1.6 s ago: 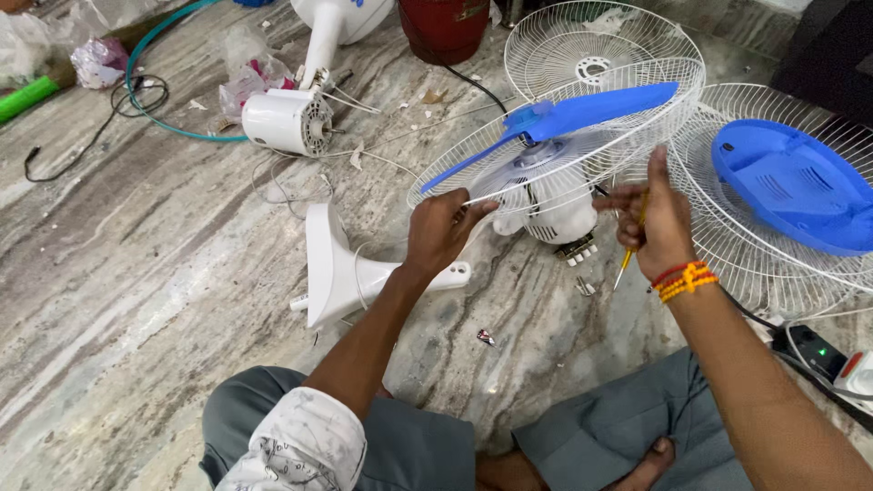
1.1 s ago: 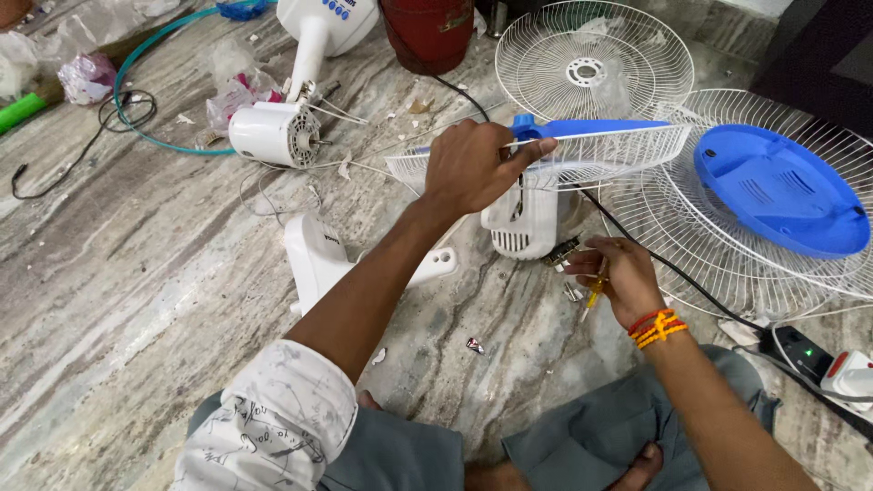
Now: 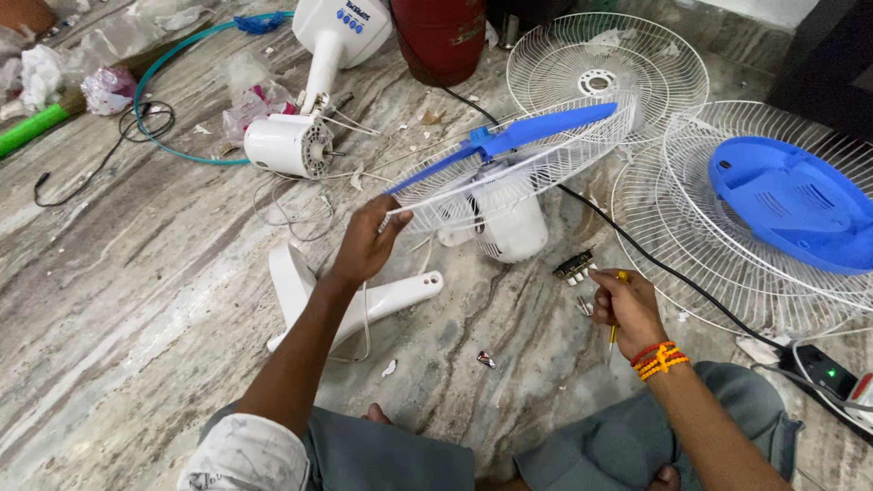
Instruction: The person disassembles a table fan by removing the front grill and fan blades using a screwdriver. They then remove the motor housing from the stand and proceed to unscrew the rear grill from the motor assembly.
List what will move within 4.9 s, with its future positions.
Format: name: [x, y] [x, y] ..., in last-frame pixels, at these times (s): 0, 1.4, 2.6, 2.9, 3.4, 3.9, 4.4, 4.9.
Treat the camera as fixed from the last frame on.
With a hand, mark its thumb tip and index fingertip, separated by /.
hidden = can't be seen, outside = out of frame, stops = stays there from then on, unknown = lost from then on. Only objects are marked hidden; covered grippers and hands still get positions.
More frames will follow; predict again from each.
table fan head with blue blades and white rear grill: [499, 175] [500, 191] [477, 176] [471, 186] [472, 210] stops
yellow-handled screwdriver: [617, 311] [623, 273] [539, 230] [618, 175] [581, 181] [592, 182] [598, 197] [453, 159]
blue blade cap nut: [479, 136] [467, 161] [449, 147] [441, 157] [440, 199] [445, 193] hidden hidden
white plastic fan stand: [321, 307] [316, 323] [298, 315] [304, 319] [316, 331] stops
left hand: [408, 211]/[405, 217] [494, 230]/[490, 236] [460, 240]/[429, 246] [497, 260]/[484, 239] [532, 256]/[532, 242] [454, 189]/[434, 183] [449, 179]/[431, 208] [452, 187]/[440, 189]
right hand: [594, 275]/[596, 279] [601, 264]/[589, 272] [533, 230]/[539, 225] [592, 163]/[583, 181] [560, 181]/[587, 162] [569, 181]/[587, 166] [570, 190]/[578, 177] [458, 157]/[462, 145]

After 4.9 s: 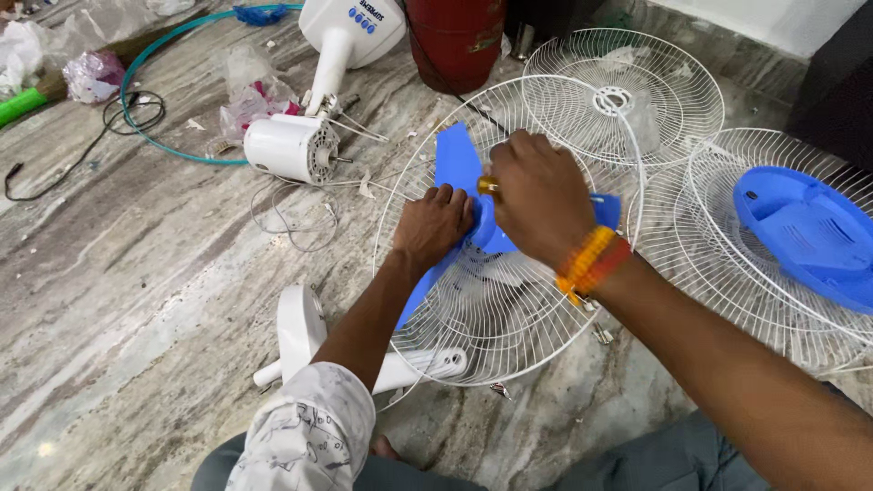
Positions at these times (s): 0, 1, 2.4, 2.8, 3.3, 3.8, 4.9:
yellow-handled screwdriver: [488, 185] [486, 209] [494, 225] [500, 225] [496, 220] [498, 221] [504, 221]
left hand: [471, 206]/[455, 205] [470, 203]/[450, 221] [470, 197]/[461, 220] [479, 200]/[465, 222] [483, 199]/[465, 220] stops
right hand: [494, 183]/[499, 170] [503, 208]/[510, 205] [509, 223]/[518, 217] [510, 215]/[524, 213] [516, 216]/[522, 210] [516, 215]/[524, 208] [518, 211]/[528, 206]

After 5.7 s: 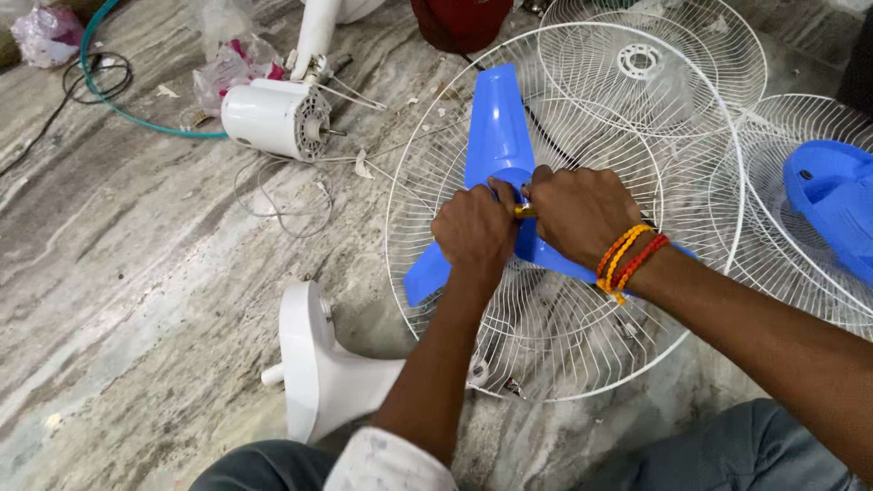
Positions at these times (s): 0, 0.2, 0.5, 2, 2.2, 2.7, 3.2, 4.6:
left hand: [498, 177]/[489, 211] [499, 177]/[485, 203] [505, 192]/[487, 194] [510, 192]/[489, 197] [505, 178]/[485, 210] [510, 188]/[490, 196] [510, 184]/[482, 216] [511, 195]/[484, 194]

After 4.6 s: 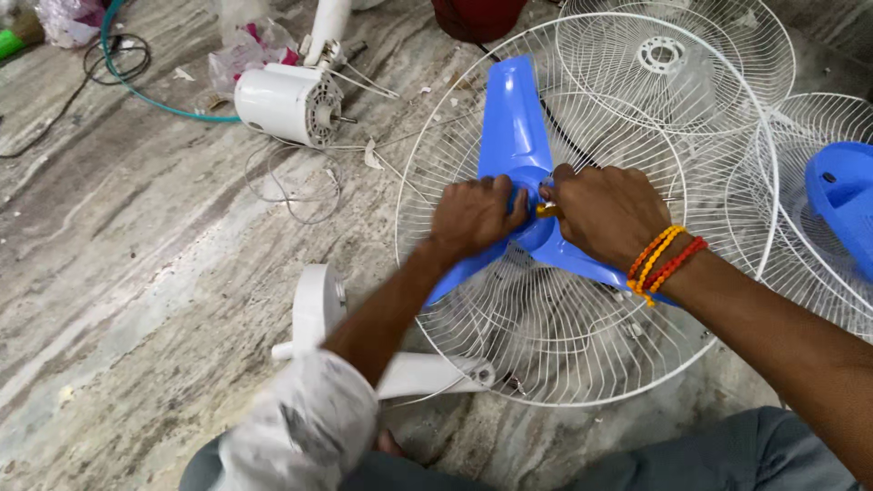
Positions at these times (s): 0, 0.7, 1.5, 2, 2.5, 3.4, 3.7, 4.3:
yellow-handled screwdriver: [546, 210] [548, 209] [548, 209] [549, 209] [555, 209] [574, 219] stops
left hand: [525, 195]/[497, 194] [523, 205]/[501, 196] [525, 205]/[497, 202] [507, 212]/[522, 200] [521, 214]/[508, 196] [511, 218]/[519, 188] [528, 206]/[501, 190] [504, 219]/[518, 193]
right hand: [561, 200]/[571, 192] [566, 207]/[565, 196] [570, 211]/[577, 200] [574, 213]/[579, 201] [576, 220]/[580, 203] [565, 226]/[580, 223] stops

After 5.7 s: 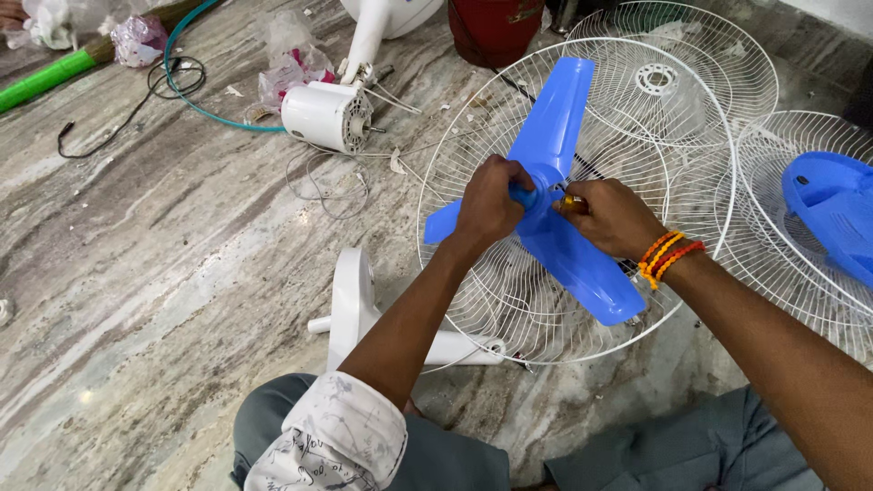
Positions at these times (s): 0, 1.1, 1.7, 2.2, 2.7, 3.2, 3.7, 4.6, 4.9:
left hand: [512, 199]/[524, 182] [520, 189]/[524, 175] [516, 196]/[516, 178] [522, 170]/[505, 178] [519, 196]/[523, 180] [528, 171]/[505, 176] [513, 198]/[522, 177] [527, 187]/[507, 186] [516, 201]/[520, 180]

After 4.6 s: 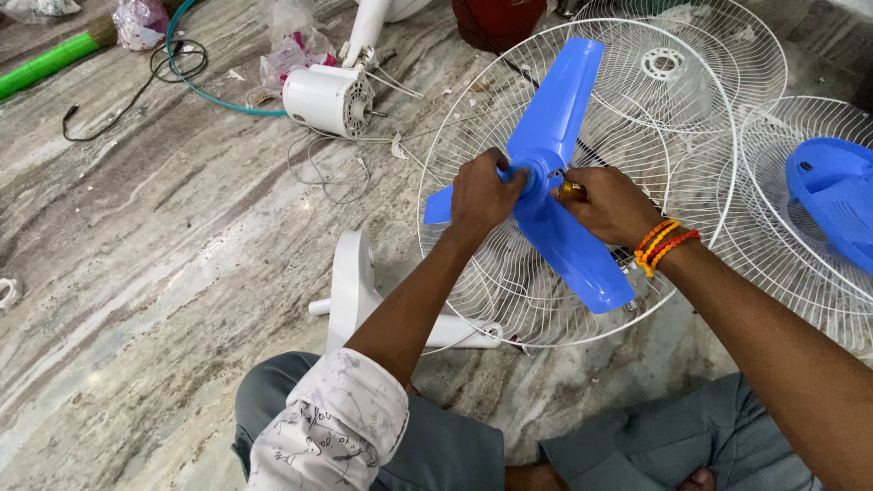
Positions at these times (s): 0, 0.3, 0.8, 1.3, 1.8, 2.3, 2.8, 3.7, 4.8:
yellow-handled screwdriver: [570, 191] [572, 189] [570, 190] [569, 189] [572, 190] [570, 191] [572, 191] [565, 198] [599, 163]
blue blade cap nut: [517, 175] [519, 175] [520, 175] [520, 174] [520, 172] [516, 173] [517, 178] [518, 176] [559, 167]
left hand: [526, 172]/[506, 172] [515, 187]/[520, 165] [524, 163]/[503, 167] [526, 168]/[499, 178] [524, 171]/[527, 152] [529, 174]/[508, 167] [505, 186]/[526, 170] [521, 183]/[518, 164] [540, 160]/[555, 152]
right hand: [555, 197]/[572, 200] [556, 196]/[573, 198] [554, 197]/[571, 199] [553, 197]/[570, 200] [554, 198]/[571, 200] [555, 198]/[573, 203] [554, 199]/[575, 203] [555, 204]/[571, 203] [573, 171]/[573, 153]

